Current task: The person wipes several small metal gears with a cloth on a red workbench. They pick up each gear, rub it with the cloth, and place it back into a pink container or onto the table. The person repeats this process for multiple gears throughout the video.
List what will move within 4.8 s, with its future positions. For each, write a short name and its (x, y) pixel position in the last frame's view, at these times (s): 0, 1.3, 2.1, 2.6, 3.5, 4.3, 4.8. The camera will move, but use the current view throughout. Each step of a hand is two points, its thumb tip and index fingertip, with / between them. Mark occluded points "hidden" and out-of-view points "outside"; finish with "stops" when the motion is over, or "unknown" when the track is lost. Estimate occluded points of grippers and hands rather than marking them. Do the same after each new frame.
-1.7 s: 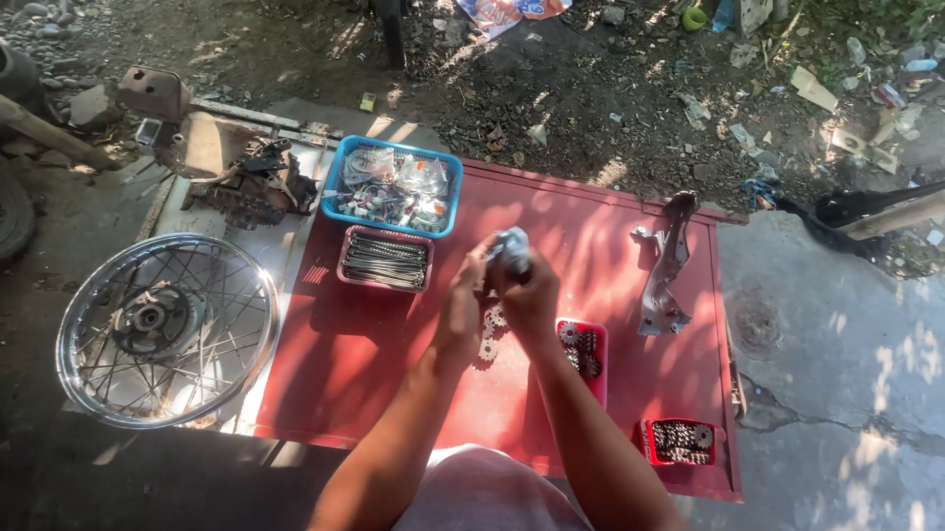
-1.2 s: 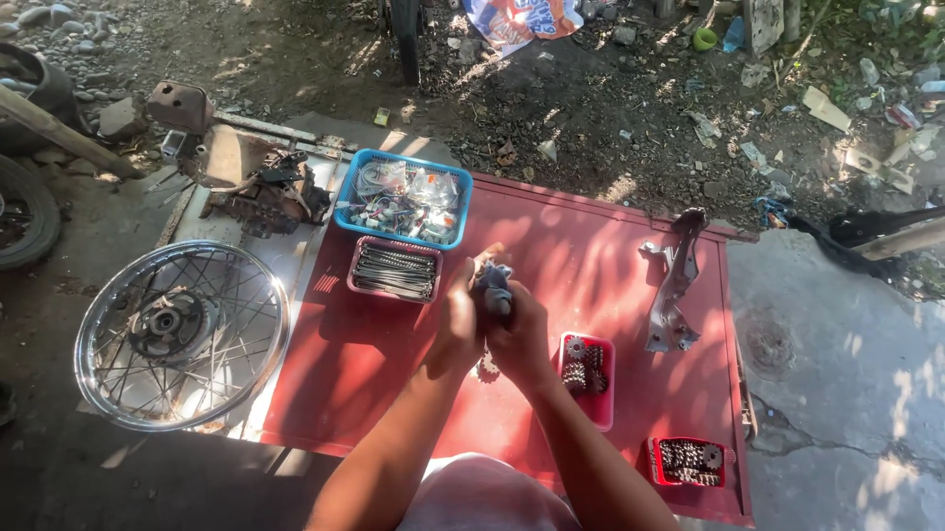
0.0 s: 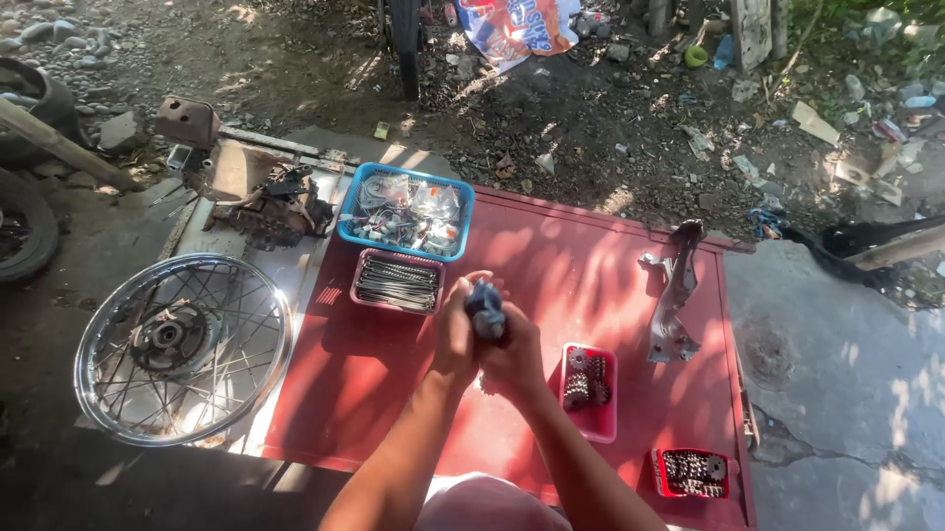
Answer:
blue-grey cloth: (486, 310) (515, 296) (503, 302) (503, 321) (509, 303) (505, 302) (492, 311)
left hand: (466, 281)/(491, 273) (470, 274)/(503, 274) (484, 275)/(507, 266) (499, 287)/(511, 298) (484, 274)/(520, 285) (471, 279)/(512, 279) (440, 276)/(494, 273)
right hand: (468, 331)/(478, 328) (498, 304)/(511, 313) (489, 315)/(503, 316) (489, 326)/(497, 335) (494, 311)/(503, 319) (498, 309)/(501, 316) (484, 320)/(494, 321)

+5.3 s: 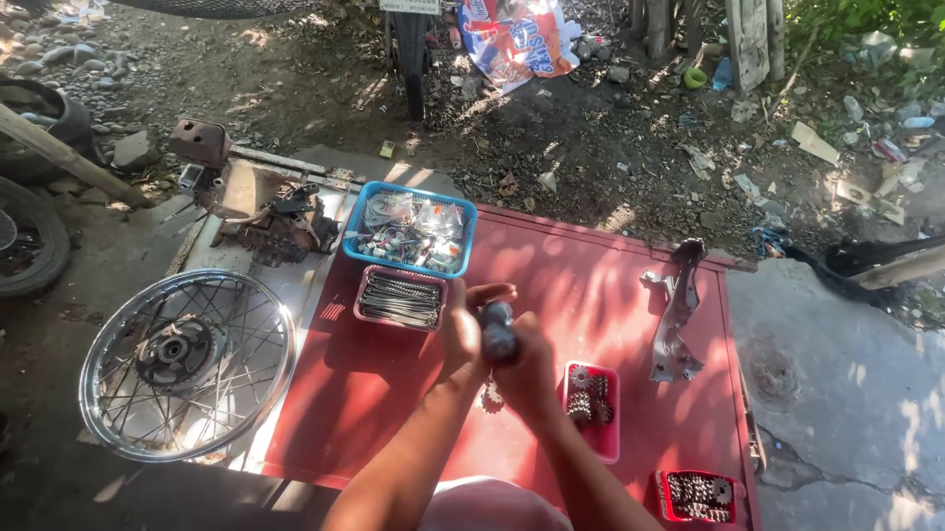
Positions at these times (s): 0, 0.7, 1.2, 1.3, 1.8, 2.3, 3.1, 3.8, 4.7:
blue-grey cloth: (498, 330) (490, 339) (512, 308) (499, 325) (503, 315) (495, 320) (526, 337) (500, 321) (518, 310)
small metal gear: hidden (467, 312) hidden hidden hidden hidden (501, 318) (491, 299) (502, 311)
left hand: (451, 279)/(502, 284) (445, 277)/(483, 280) (490, 285)/(519, 279) (463, 287)/(507, 284) (473, 279)/(516, 284) (468, 279)/(509, 280) (494, 282)/(507, 278) (485, 284)/(500, 294) (497, 291)/(516, 295)
right hand: (488, 340)/(504, 352) (486, 358)/(499, 363) (496, 318)/(511, 328) (482, 330)/(497, 336) (484, 327)/(495, 324) (486, 342)/(490, 343) (511, 321)/(520, 336) (498, 329)/(490, 344) (512, 320)/(519, 295)

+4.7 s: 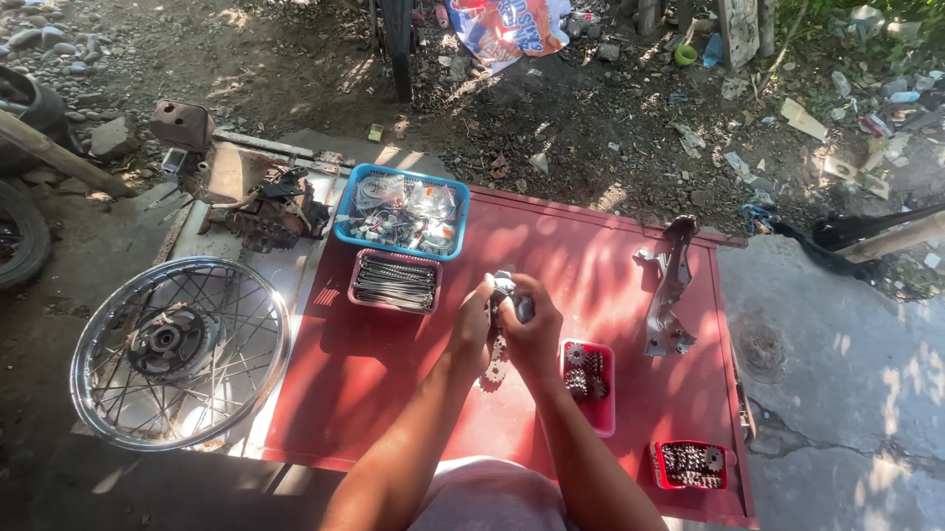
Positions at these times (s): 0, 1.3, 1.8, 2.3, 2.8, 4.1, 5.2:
blue-grey cloth: (509, 296) (528, 288) (511, 314) (505, 326) (509, 319) (528, 299) (501, 309)
small metal gear: (493, 298) (508, 278) (501, 285) (494, 293) hidden hidden hidden
left hand: (488, 278)/(507, 281) (504, 266)/(530, 268) (508, 254)/(519, 257) (495, 271)/(519, 258) (489, 279)/(515, 271) (527, 254)/(544, 274) (507, 236)/(526, 263)
right hand: (504, 306)/(511, 281) (513, 288)/(514, 272) (493, 316)/(495, 303) (491, 331)/(488, 314) (499, 319)/(497, 307) (519, 300)/(517, 290) (496, 311)/(493, 303)

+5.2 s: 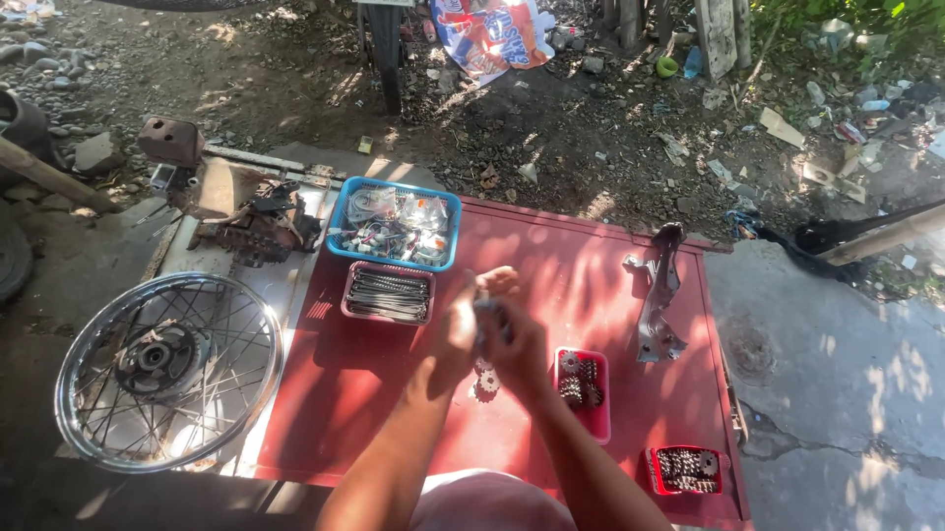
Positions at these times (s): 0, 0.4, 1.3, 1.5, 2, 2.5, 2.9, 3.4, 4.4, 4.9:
blue-grey cloth: (493, 320) (503, 312) (493, 315) (482, 320) (512, 296) (495, 335) (509, 323) (497, 331) (521, 309) (497, 329)
left hand: (497, 248)/(517, 274) (487, 280)/(505, 300) (472, 270)/(514, 278) (464, 257)/(507, 254) (506, 253)/(525, 268) (485, 238)/(518, 259) (458, 261)/(495, 302) (455, 263)/(483, 304) (484, 262)/(525, 273) (478, 273)/(515, 271)
right hand: (487, 322)/(485, 314) (500, 308)/(498, 295) (474, 315)/(474, 318) (473, 328)/(474, 325) (498, 292)/(502, 294) (474, 339)/(483, 339) (490, 319)/(500, 327) (477, 337)/(485, 344) (501, 308)/(501, 314) (485, 335)/(478, 330)

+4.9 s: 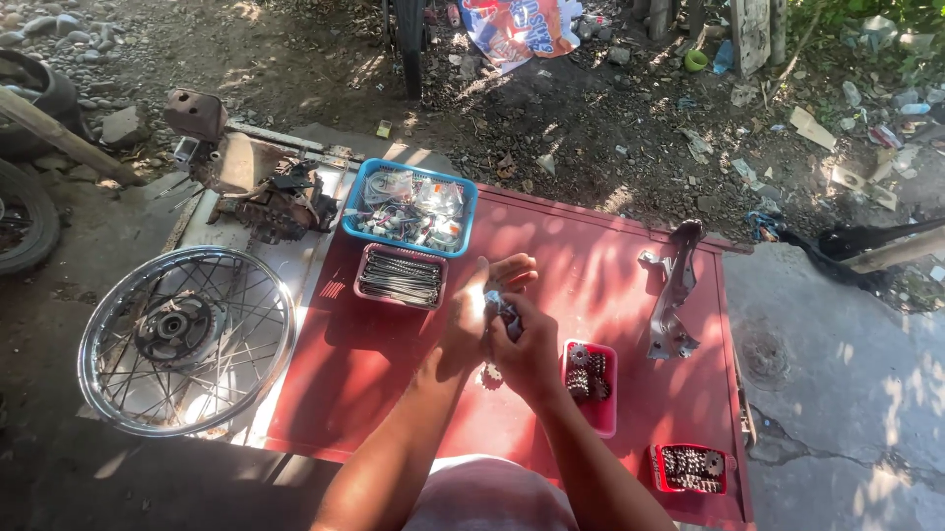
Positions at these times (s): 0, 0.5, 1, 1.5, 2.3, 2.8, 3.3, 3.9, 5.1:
blue-grey cloth: (503, 314) (515, 288) (501, 317) (500, 320) (514, 306) (507, 315) (498, 306) (502, 314) (507, 293)
left hand: (486, 257)/(524, 256) (518, 250)/(525, 272) (473, 278)/(506, 273) (480, 271)/(514, 266) (501, 270)/(523, 290) (494, 267)/(535, 273) (483, 263)/(513, 261) (492, 267)/(526, 272) (484, 284)/(528, 266)
right hand: (491, 320)/(484, 315) (507, 291)/(509, 280) (488, 324)/(483, 310) (489, 329)/(483, 317) (511, 314)/(506, 298) (499, 317)/(494, 312) (492, 305)/(488, 316) (488, 312)/(486, 327) (496, 301)/(494, 297)

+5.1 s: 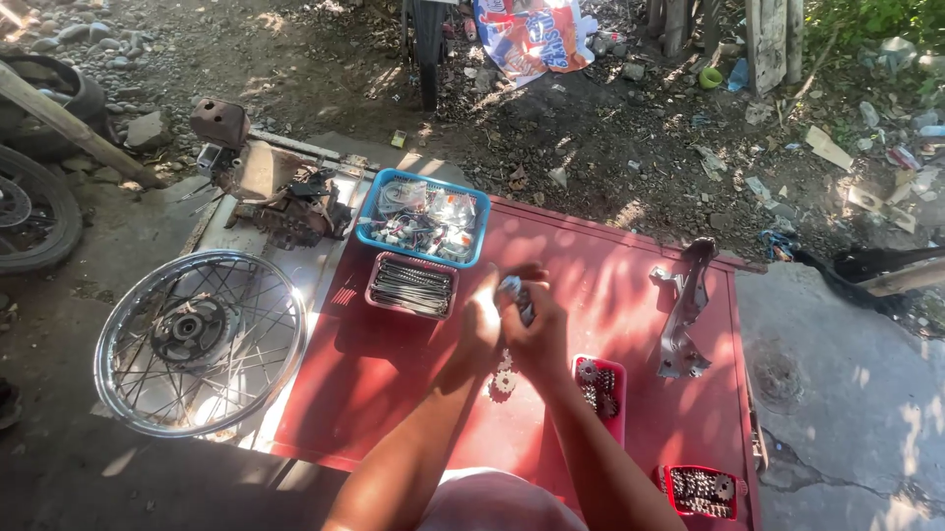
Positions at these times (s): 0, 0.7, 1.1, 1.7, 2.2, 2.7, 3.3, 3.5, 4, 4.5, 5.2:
blue-grey cloth: (517, 299) (521, 315) (525, 321) (528, 324) (496, 346) (502, 355) (515, 365) (517, 379) (538, 400) (559, 421) (576, 427)
small metal gear: hidden (502, 296) (501, 306) (501, 309) (486, 311) (482, 318) hidden hidden hidden hidden hidden
left hand: (494, 289)/(539, 273) (512, 240)/(530, 243) (492, 271)/(528, 280) (505, 268)/(541, 293) (482, 274)/(498, 307) (473, 266)/(518, 289) (532, 317)/(529, 335) (532, 322)/(531, 340) (540, 329)/(536, 338) (564, 368)/(575, 369) (577, 394)/(577, 394)
right hand: (506, 307)/(504, 302) (514, 313)/(506, 312) (513, 315)/(510, 320) (514, 322)/(509, 326) (480, 348)/(476, 350) (492, 333)/(492, 350) (489, 345)/(498, 378) (500, 349)/(503, 371) (530, 379)/(529, 359) (556, 397)/(553, 395) (567, 409)/(569, 409)

